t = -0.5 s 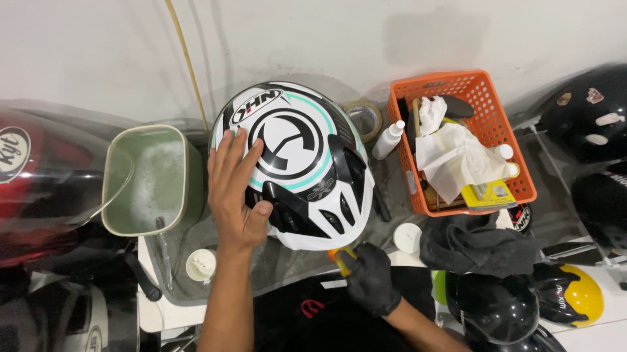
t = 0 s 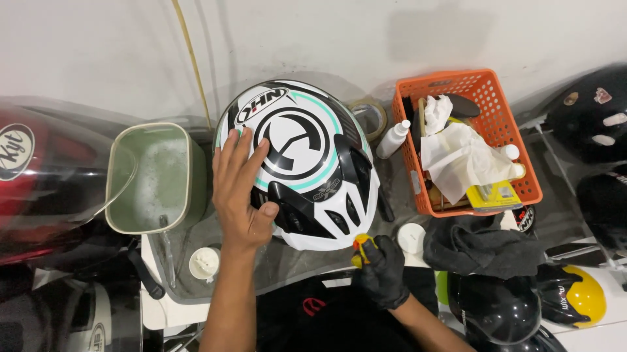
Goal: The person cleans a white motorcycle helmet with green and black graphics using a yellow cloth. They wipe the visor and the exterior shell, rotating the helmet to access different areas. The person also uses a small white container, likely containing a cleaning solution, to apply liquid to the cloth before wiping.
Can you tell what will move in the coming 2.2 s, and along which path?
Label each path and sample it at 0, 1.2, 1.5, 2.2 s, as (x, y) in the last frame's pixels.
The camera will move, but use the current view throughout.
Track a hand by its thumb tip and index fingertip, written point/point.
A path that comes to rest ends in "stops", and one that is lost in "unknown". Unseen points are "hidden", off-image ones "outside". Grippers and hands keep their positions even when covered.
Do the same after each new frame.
yellow cleaning cloth: (361, 250) (300, 253) (326, 250) (302, 253)
right hand: (363, 263)/(363, 244) (308, 274)/(296, 247) (333, 270)/(333, 242) (315, 274)/(298, 245)

